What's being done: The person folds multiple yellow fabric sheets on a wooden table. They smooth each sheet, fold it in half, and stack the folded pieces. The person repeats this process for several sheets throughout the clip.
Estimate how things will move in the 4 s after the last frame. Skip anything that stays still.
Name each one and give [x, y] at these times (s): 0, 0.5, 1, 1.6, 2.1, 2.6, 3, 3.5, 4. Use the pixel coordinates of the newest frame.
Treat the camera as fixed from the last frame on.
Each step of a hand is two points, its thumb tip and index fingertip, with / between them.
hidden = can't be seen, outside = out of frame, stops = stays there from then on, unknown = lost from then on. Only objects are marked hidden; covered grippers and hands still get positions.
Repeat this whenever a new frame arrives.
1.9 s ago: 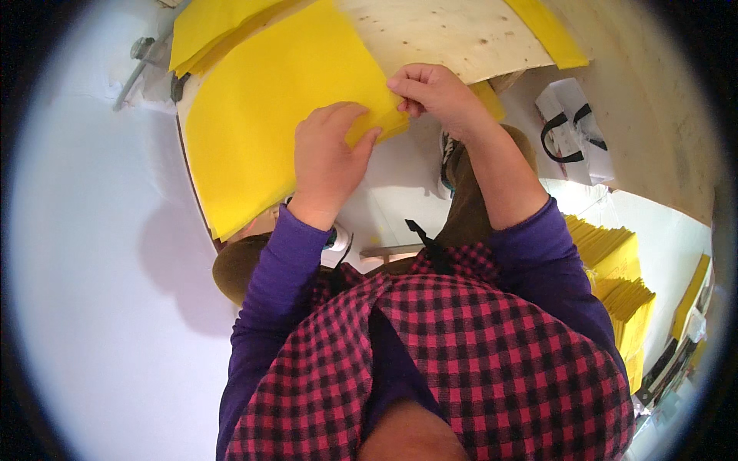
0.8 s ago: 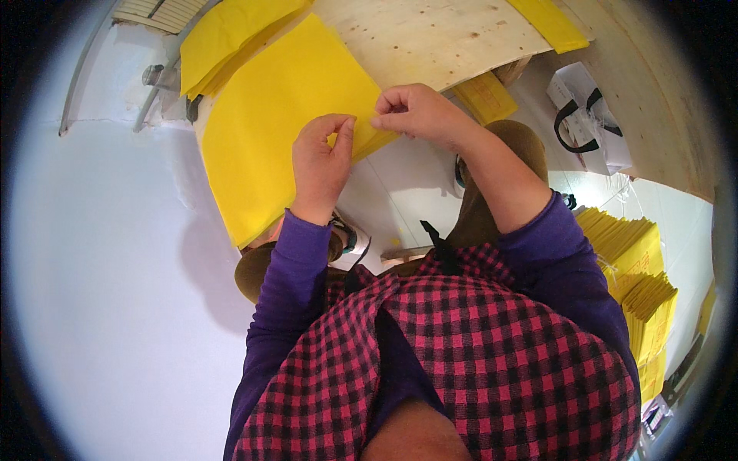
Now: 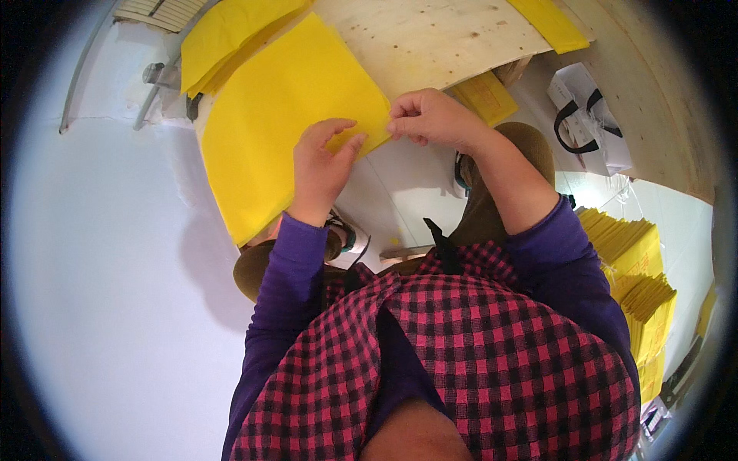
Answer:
stack of yellow fabric sheets: [285, 114] [286, 114] [286, 112] [274, 125] [269, 137] [274, 135] [274, 134] [265, 138] [284, 123]
left hand: [361, 140]/[350, 127] [327, 126]/[324, 120] [361, 142]/[363, 127] [250, 199]/[234, 183] [229, 228]/[226, 210] [266, 225]/[234, 206] [264, 223]/[234, 197] [228, 222]/[212, 204] [227, 151]/[224, 147]
right hand: [388, 127]/[396, 129] [393, 92]/[400, 113] [402, 79]/[404, 96] [387, 96]/[393, 74] [376, 80]/[385, 61] [372, 79]/[382, 52] [375, 75]/[385, 52] [387, 54]/[386, 41] [320, 50]/[326, 45]

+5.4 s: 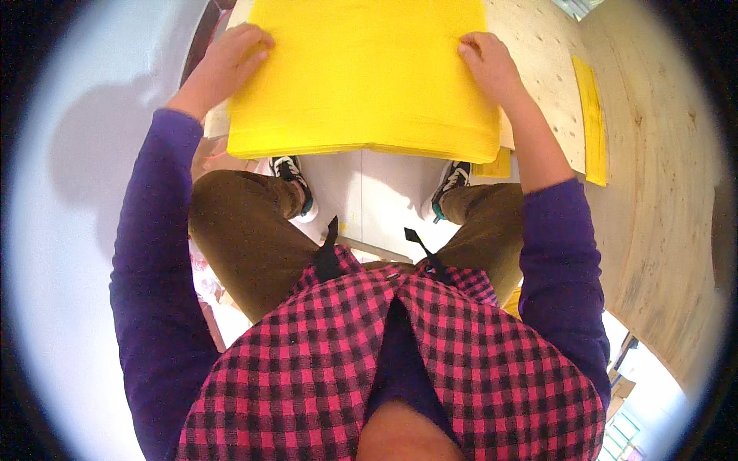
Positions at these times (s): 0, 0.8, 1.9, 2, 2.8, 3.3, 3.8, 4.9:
left hand: [262, 50]/[267, 43] [249, 86]/[253, 75] [253, 70]/[255, 62] [250, 76]/[253, 67] [252, 68]/[254, 60] [249, 95]/[254, 65] [247, 92]/[252, 83] [251, 102]/[247, 89]
right hand: [463, 44]/[467, 42] [457, 72]/[462, 62] [463, 55]/[468, 49] [466, 60]/[471, 53] [465, 50]/[470, 44] [475, 106]/[479, 88] [479, 99]/[480, 92] [482, 99]/[483, 94]

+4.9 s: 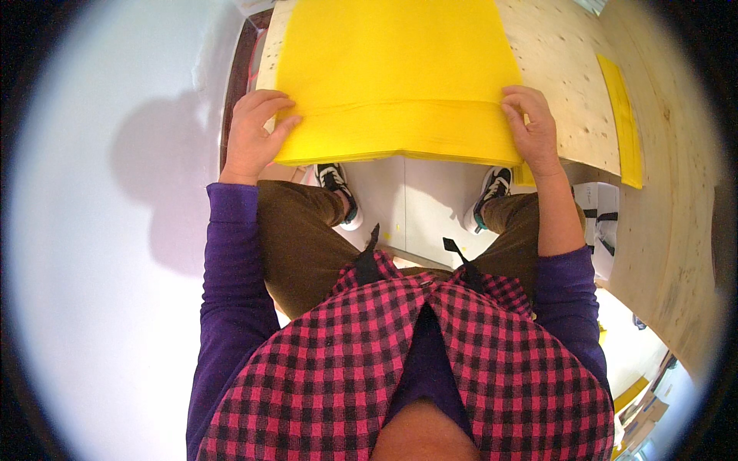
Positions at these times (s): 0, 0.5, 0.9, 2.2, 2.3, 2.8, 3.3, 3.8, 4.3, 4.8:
left hand: [291, 115]/[287, 104] [289, 113]/[289, 106] [281, 108]/[281, 102] [277, 99]/[277, 94] [277, 98]/[277, 93] [278, 97]/[277, 91] [276, 92]/[275, 84] [278, 101]/[278, 94] [288, 118]/[289, 109] [249, 60]/[259, 57]
right hand: [508, 104]/[509, 99] [501, 112]/[504, 101] [498, 115]/[502, 100] [462, 123]/[467, 99] [460, 123]/[464, 98] [462, 117]/[465, 104] [352, 106]/[352, 77] [466, 99]/[461, 89] [477, 122]/[478, 113] [550, 80]/[537, 74]

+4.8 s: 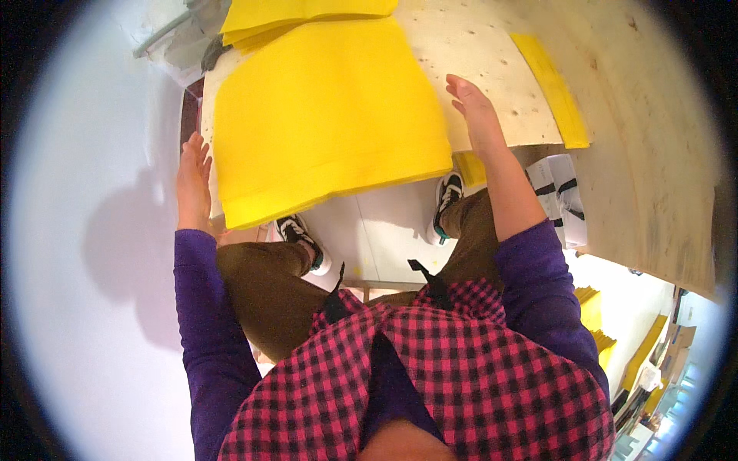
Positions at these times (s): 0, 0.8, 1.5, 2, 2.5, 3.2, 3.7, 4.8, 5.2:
stack of yellow fabric sheets: [326, 109] [324, 109] [324, 121] [324, 116] [334, 103] [342, 106] [332, 121] [320, 122] [329, 123]
left hand: [189, 141]/[198, 134] [211, 124]/[216, 113] [219, 136]/[212, 110] [315, 167]/[327, 132] [331, 160]/[340, 125] [312, 156]/[314, 129] [239, 165]/[238, 162] [232, 173]/[233, 159] [271, 162]/[274, 139]
right hand: [459, 80]/[448, 78] [427, 102]/[433, 90] [434, 105]/[439, 82] [430, 115]/[424, 98] [444, 103]/[434, 95] [445, 105]/[432, 98] [406, 125]/[408, 119] [402, 110]/[404, 99] [444, 135]/[444, 111]

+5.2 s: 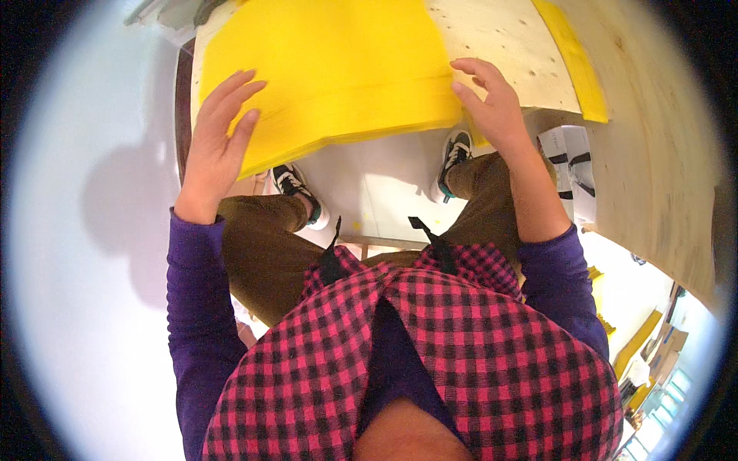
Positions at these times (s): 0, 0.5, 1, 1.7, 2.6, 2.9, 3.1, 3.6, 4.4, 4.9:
stack of yellow fabric sheets: [323, 66] [333, 55] [333, 52] [332, 54] [333, 53] [330, 54] [332, 53] stops
left hand: [256, 109]/[261, 85] [396, 103]/[403, 74] [393, 120]/[403, 76] [390, 104]/[396, 82] [384, 97]/[393, 77] [380, 95]/[389, 78] [380, 95]/[389, 78] [380, 95]/[389, 78] [385, 98]/[392, 79] [392, 105]/[396, 82]
right hand: [454, 85]/[455, 60] [442, 116]/[446, 86] [437, 107]/[441, 82] [439, 111]/[452, 74] [449, 76]/[454, 68] [450, 112]/[453, 102] [446, 110]/[448, 100] [446, 117]/[446, 105] [443, 97]/[445, 93] [442, 85]/[441, 81]

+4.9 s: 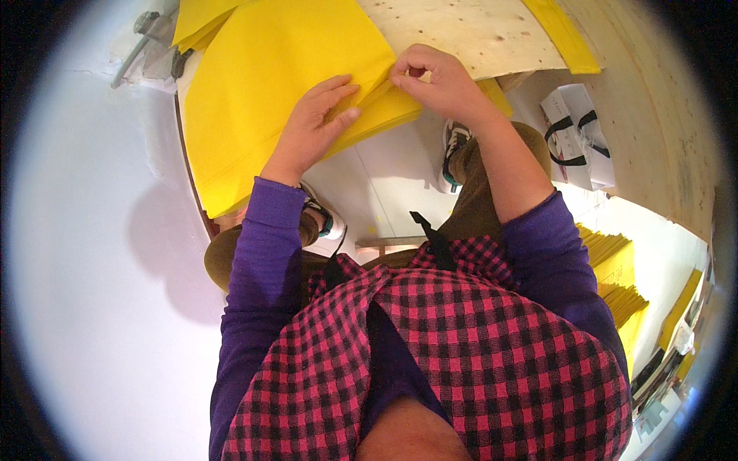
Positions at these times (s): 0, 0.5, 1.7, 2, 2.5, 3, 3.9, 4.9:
right hand: [396, 79]/[397, 75] [408, 95]/[410, 87] [401, 102]/[401, 94] [401, 103]/[404, 96] [403, 104]/[403, 99] [400, 98]/[402, 93] [411, 91]/[414, 82] [410, 109]/[410, 90]

